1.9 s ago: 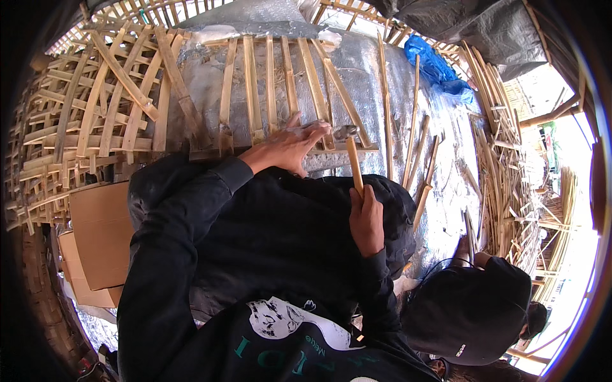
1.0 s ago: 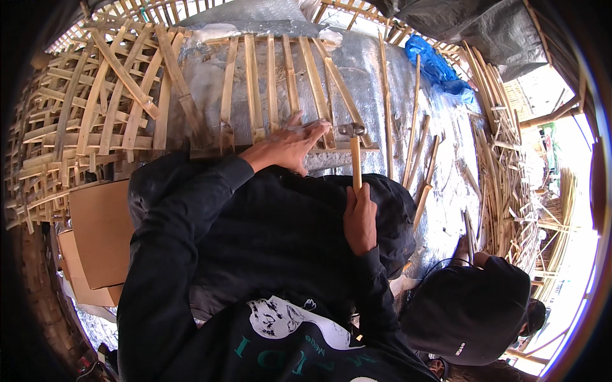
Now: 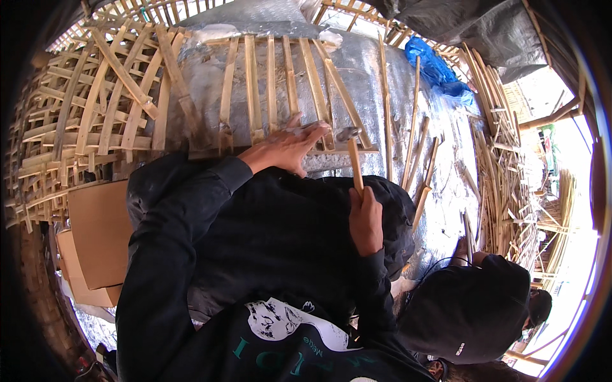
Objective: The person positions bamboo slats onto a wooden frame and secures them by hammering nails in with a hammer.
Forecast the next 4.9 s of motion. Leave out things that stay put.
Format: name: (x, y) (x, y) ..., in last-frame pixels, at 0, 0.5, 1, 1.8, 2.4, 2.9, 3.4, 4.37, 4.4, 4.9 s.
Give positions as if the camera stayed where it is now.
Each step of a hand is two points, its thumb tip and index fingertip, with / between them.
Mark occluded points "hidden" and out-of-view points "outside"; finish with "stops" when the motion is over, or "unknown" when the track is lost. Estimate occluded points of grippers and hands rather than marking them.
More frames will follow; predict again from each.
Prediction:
wooden-handled hammer: (355, 162) (349, 167) (356, 164) (358, 163) (355, 165) (350, 163) (378, 117) (355, 140) (359, 136) (366, 93)
left hand: (304, 174)/(326, 128) (304, 173)/(326, 128) (305, 172)/(328, 127) (305, 172)/(328, 127) (303, 172)/(327, 126) (304, 174)/(326, 127) (302, 175)/(323, 128) (320, 161)/(323, 117) stops
right hand: (353, 189)/(360, 199) (348, 191)/(356, 199) (350, 189)/(358, 196) (350, 190)/(358, 199) (346, 191)/(355, 197) (343, 188)/(349, 198) (353, 141)/(353, 143) (360, 171)/(364, 170) (364, 168)/(368, 165) (385, 124)/(390, 137)

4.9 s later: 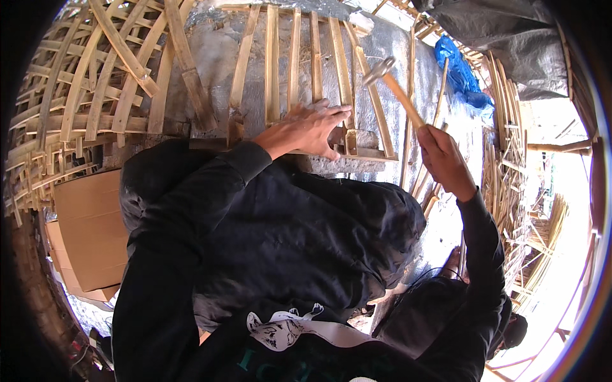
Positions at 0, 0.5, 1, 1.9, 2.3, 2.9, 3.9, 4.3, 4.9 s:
wooden-handled hammer: (402, 97) (392, 134) (399, 117) (383, 146) (384, 137) (382, 178) (349, 193) (351, 195) (365, 195)
left hand: (333, 155)/(345, 111) (334, 158)/(347, 113) (332, 159)/(347, 112) (333, 160)/(349, 113) (332, 160)/(346, 114) (330, 155)/(346, 110) (321, 154)/(334, 145) (323, 158)/(337, 151) (334, 168)/(338, 163)
right hand: (416, 137)/(418, 150) (412, 146)/(416, 163) (415, 142)/(418, 151) (399, 171)/(405, 173) (399, 165)/(404, 166) (377, 210)/(381, 223) (346, 222)/(352, 231) (346, 223)/(351, 233) (356, 219)/(353, 231)

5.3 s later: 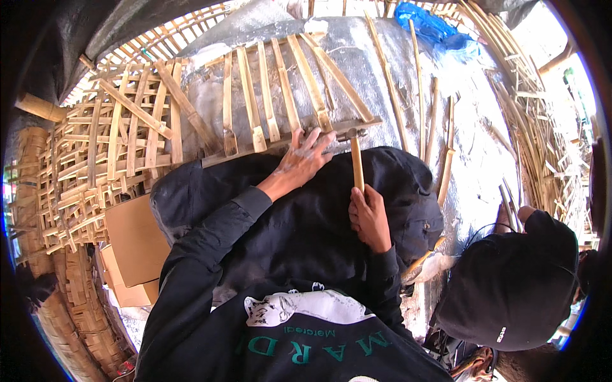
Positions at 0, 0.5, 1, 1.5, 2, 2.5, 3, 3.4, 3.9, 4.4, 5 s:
wooden-handled hammer: (357, 161) (357, 162) (357, 162) (357, 162) (354, 163) (357, 164) (356, 163) (355, 154) (356, 140) (347, 144) (352, 140)
left hand: (322, 160)/(325, 155) (283, 133)/(281, 134) (184, 119)/(161, 105) (295, 172)/(293, 164) (290, 168)/(287, 163) (251, 138)/(250, 131) (245, 122)/(249, 104) (315, 139)/(323, 98) (325, 156)/(334, 113) (317, 164)/(332, 112) (317, 162)/(331, 109)
right hand: (354, 188)/(356, 200) (353, 188)/(354, 200) (356, 187)/(356, 200) (356, 187)/(359, 200) (354, 186)/(356, 197) (355, 188)/(358, 198) (355, 188)/(358, 198) (356, 184)/(362, 196) (356, 174)/(364, 179) stops

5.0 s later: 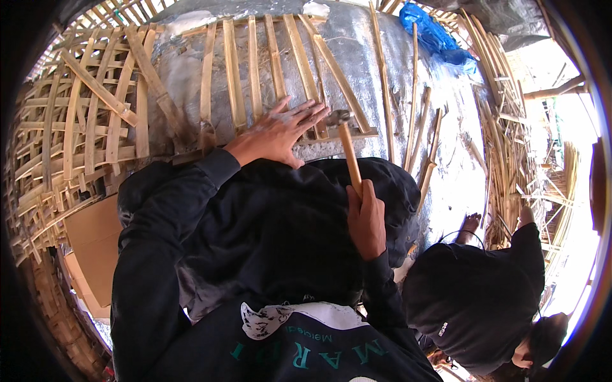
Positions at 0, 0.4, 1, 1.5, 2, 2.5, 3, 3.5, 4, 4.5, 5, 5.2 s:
right hand: (349, 189)/(359, 192) (346, 188)/(356, 190) (344, 190)/(353, 194) (341, 188)/(350, 193) (344, 189)/(353, 195) (343, 191)/(352, 195) (340, 188)/(350, 194) (338, 190)/(349, 196) (340, 192)/(350, 199) (345, 188)/(353, 196) (341, 191)/(351, 198) (338, 191)/(347, 198)

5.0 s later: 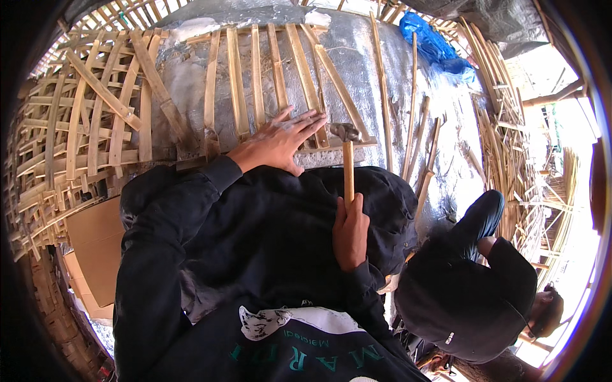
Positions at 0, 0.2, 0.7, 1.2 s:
wooden-handled hammer: (348, 165) (336, 164) (336, 166) (354, 164)

